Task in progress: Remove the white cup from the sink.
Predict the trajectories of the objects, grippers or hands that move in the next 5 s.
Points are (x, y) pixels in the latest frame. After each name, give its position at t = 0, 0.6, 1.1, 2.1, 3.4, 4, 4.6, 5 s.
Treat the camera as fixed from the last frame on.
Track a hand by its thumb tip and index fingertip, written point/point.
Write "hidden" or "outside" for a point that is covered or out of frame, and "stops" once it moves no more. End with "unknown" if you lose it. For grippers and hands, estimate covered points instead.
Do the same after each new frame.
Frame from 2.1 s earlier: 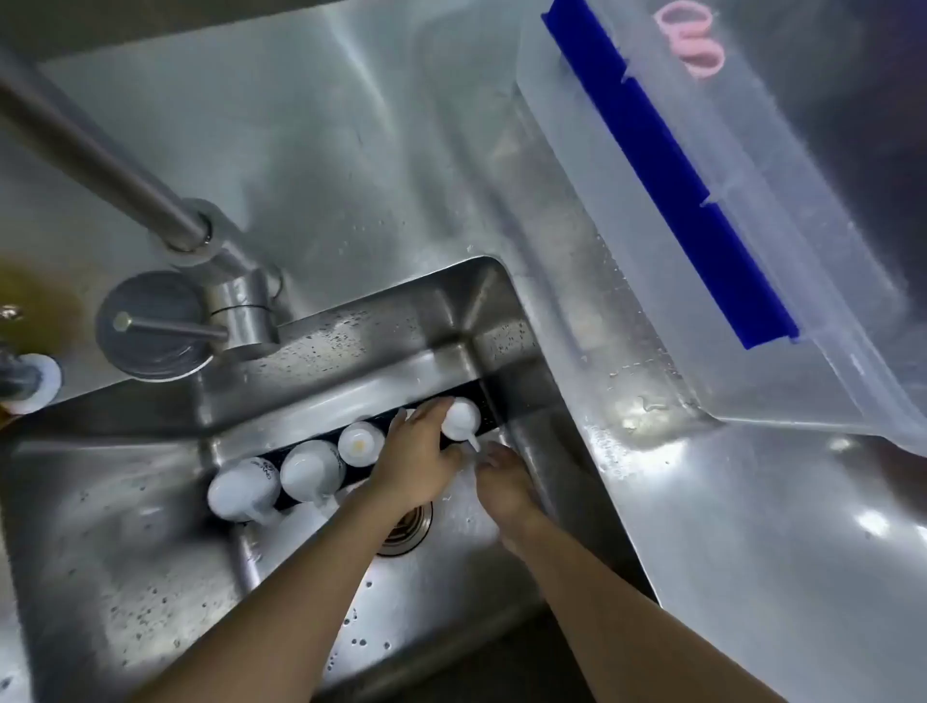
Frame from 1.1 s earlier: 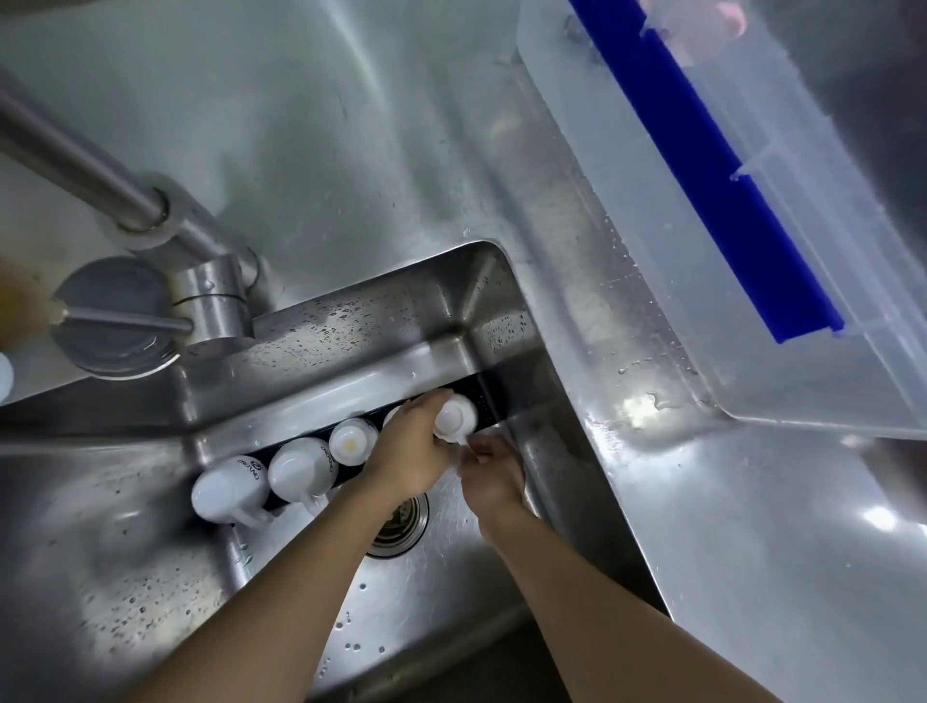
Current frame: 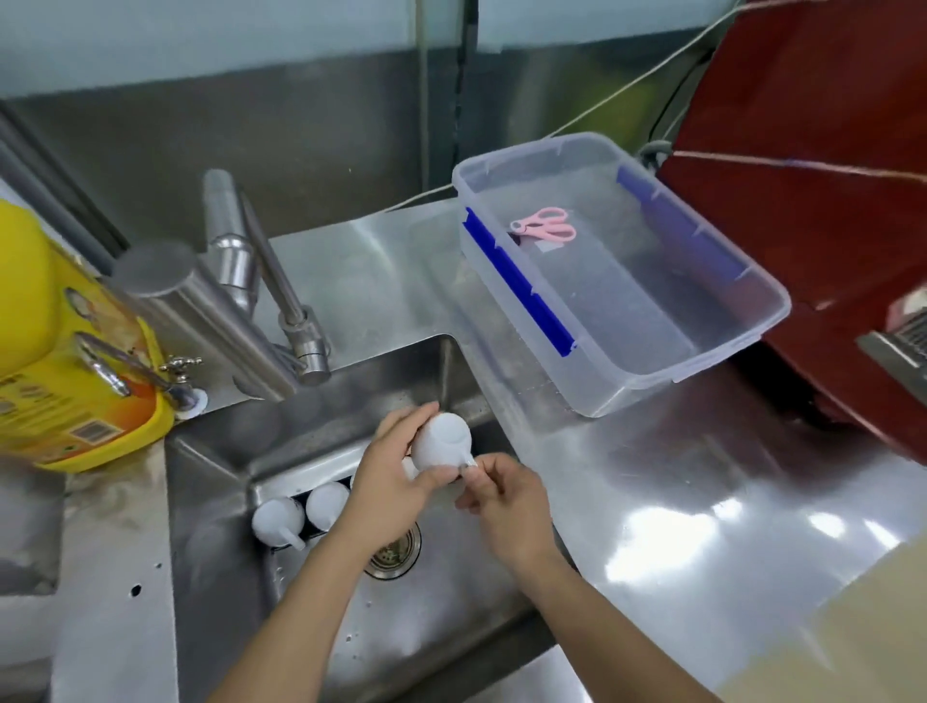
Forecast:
small white cup: (442, 444) (793, 519) hidden hidden outside outside outside outside
left hand: (453, 471)/(440, 408) (799, 561)/(779, 471) unknown
right hand: (468, 465)/(463, 483) (824, 522)/(819, 557) outside unknown

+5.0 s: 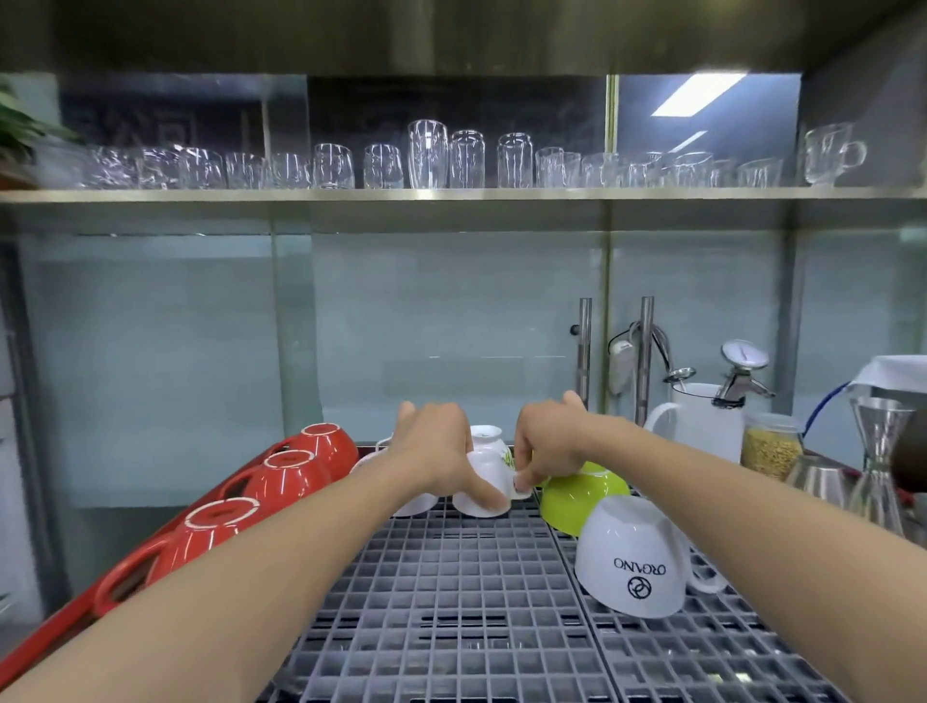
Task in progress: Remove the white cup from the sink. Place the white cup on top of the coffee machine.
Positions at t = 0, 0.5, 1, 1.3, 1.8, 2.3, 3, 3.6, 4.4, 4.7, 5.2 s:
left hand: (511, 506)/(462, 470) (516, 503)/(462, 461) (436, 420)/(410, 358) (264, 410)/(252, 318) outside unknown
right hand: (507, 485)/(521, 473) (515, 489)/(533, 465) (447, 411)/(446, 346) (278, 406)/(299, 298) outside outside outside outside outside outside outside

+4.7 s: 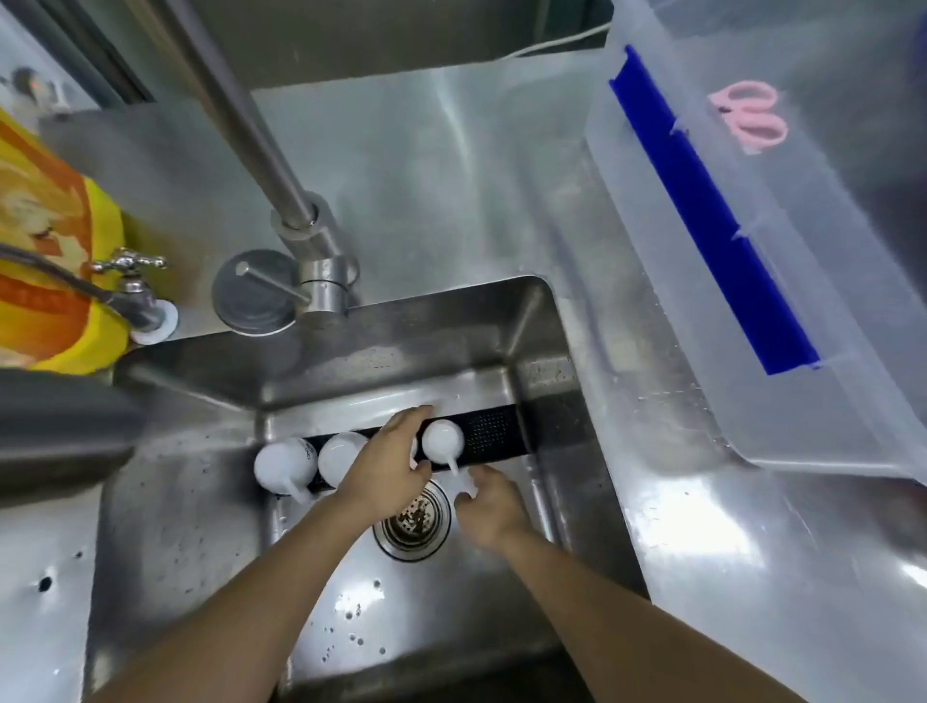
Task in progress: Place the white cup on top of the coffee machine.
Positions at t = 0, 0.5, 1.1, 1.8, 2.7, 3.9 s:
small white cup: (442, 441) (447, 440) (447, 440) (479, 417) hidden hidden
left hand: (426, 466)/(429, 409) (446, 386)/(456, 402) (407, 371)/(451, 402) (356, 332)/(464, 354) unknown
right hand: (466, 492)/(464, 471) (458, 469)/(454, 473) (466, 474)/(458, 477) (509, 451)/(504, 466) unknown

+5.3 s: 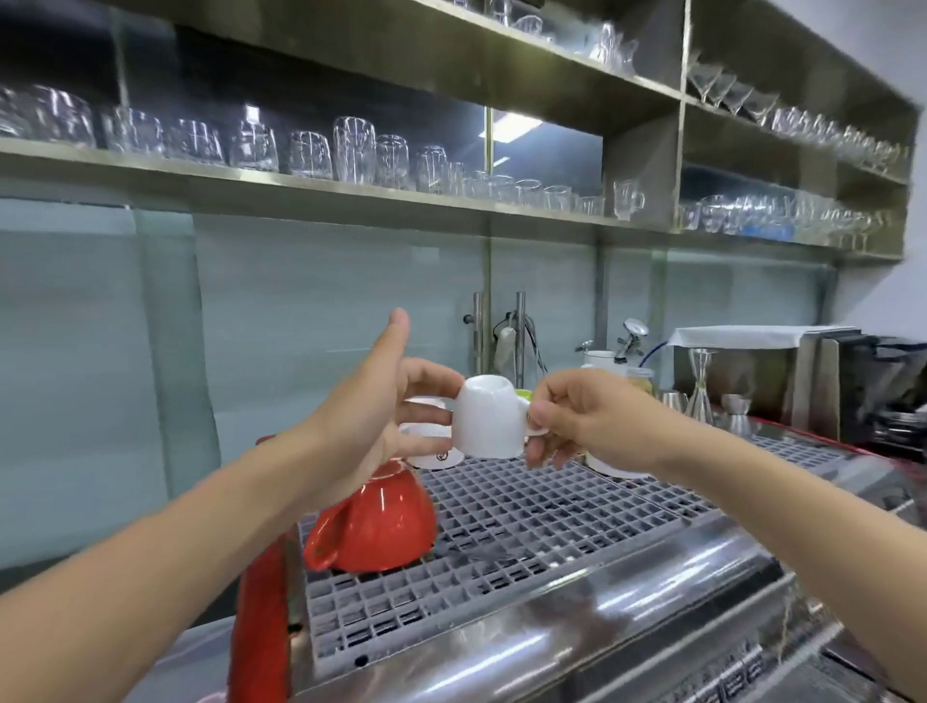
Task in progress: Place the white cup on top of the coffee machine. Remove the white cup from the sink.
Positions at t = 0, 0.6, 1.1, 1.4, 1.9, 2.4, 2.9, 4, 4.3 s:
small white cup: (488, 417) (519, 417) (518, 445) (521, 451) (525, 450) (511, 445) (511, 445) hidden hidden
left hand: (408, 315)/(471, 398) (497, 338)/(527, 393) (507, 371)/(527, 421) (509, 380)/(534, 425) (502, 380)/(518, 421) (428, 359)/(427, 347) outside unknown
right hand: (531, 406)/(534, 428) (550, 404)/(559, 407) (548, 439)/(564, 436) (549, 443)/(559, 436) (549, 429)/(545, 422) (466, 390)/(451, 340) outside unknown

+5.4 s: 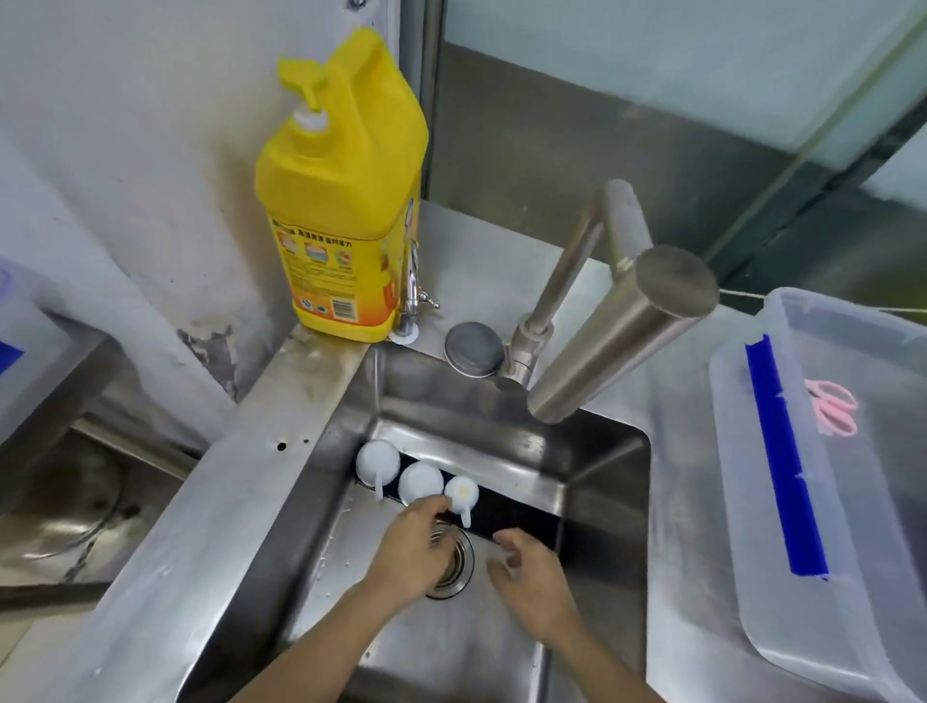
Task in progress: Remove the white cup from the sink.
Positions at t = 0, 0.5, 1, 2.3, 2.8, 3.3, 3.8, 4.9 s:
small white cup with orange spot: (462, 494) (461, 494) (465, 496) (471, 513) (566, 540) outside hidden hidden
left hand: (451, 531)/(454, 507) (447, 513)/(454, 478) (450, 520)/(459, 477) (478, 541)/(467, 481) (584, 608)/(581, 522) outside unknown
right hand: (490, 562)/(490, 537) (473, 533)/(474, 517) (461, 523)/(462, 518) (492, 541)/(497, 557) (607, 588)/(609, 618) outside unknown

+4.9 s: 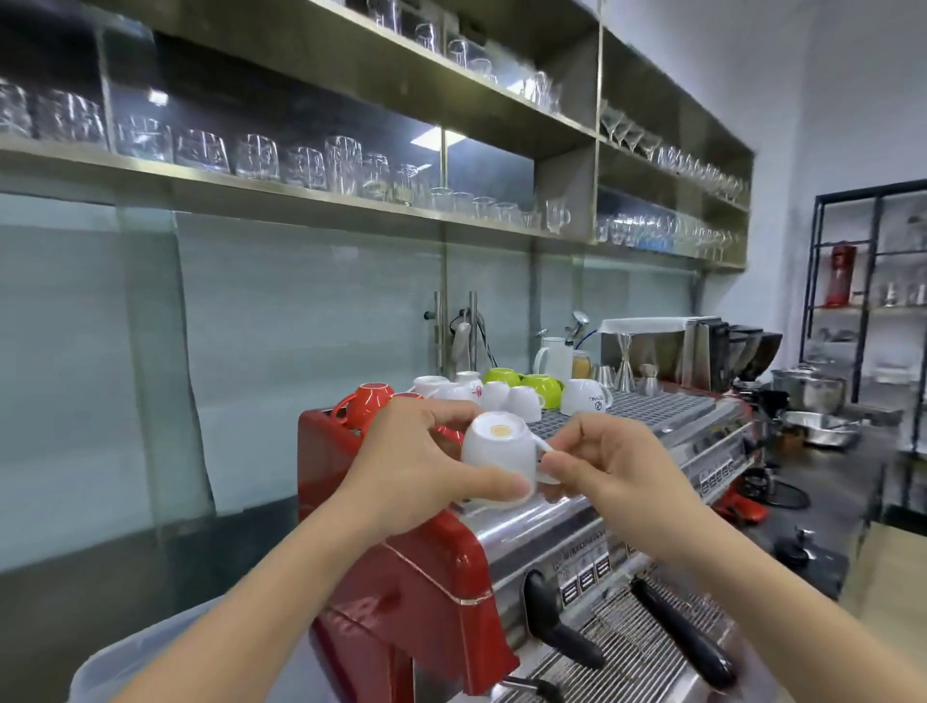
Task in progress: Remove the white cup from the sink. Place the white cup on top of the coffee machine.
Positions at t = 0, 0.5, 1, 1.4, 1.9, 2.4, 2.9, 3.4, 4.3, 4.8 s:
small white cup with orange spot: (498, 455) (521, 370) (567, 332) (562, 366) (556, 406) (555, 409) (554, 410) (554, 410) hidden hidden
left hand: (528, 490)/(511, 426) (543, 388)/(529, 355) (598, 343)/(564, 326) (597, 369)/(552, 369) (582, 409)/(527, 404) (579, 412)/(531, 407) (561, 367)/(523, 352) (387, 404)/(323, 334) unknown
right hand: (543, 458)/(548, 466) (548, 372)/(554, 376) (576, 332)/(582, 333) (569, 367)/(574, 367) (561, 401)/(565, 397) (560, 405)/(559, 400) (550, 375)/(550, 363) (398, 397)/(371, 315) unknown

